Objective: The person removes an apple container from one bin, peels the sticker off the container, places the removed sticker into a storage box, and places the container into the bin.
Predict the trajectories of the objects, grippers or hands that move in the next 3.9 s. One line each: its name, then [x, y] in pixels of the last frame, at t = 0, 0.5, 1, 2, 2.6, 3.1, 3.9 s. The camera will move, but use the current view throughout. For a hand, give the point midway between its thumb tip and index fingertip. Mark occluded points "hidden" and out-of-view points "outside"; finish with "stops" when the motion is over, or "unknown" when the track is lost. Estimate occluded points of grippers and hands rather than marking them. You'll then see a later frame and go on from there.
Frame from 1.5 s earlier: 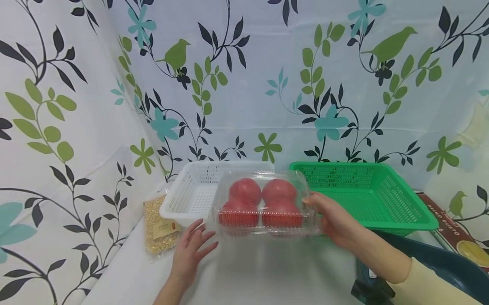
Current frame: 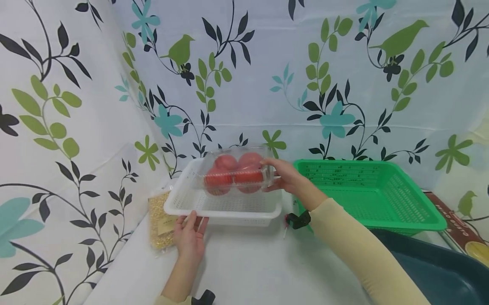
clear plastic container of red apples: [235, 173] [228, 177] [227, 183] [220, 185] stops
right hand: [259, 162] [248, 166] [245, 169] [240, 172] [243, 178] [245, 177] unknown

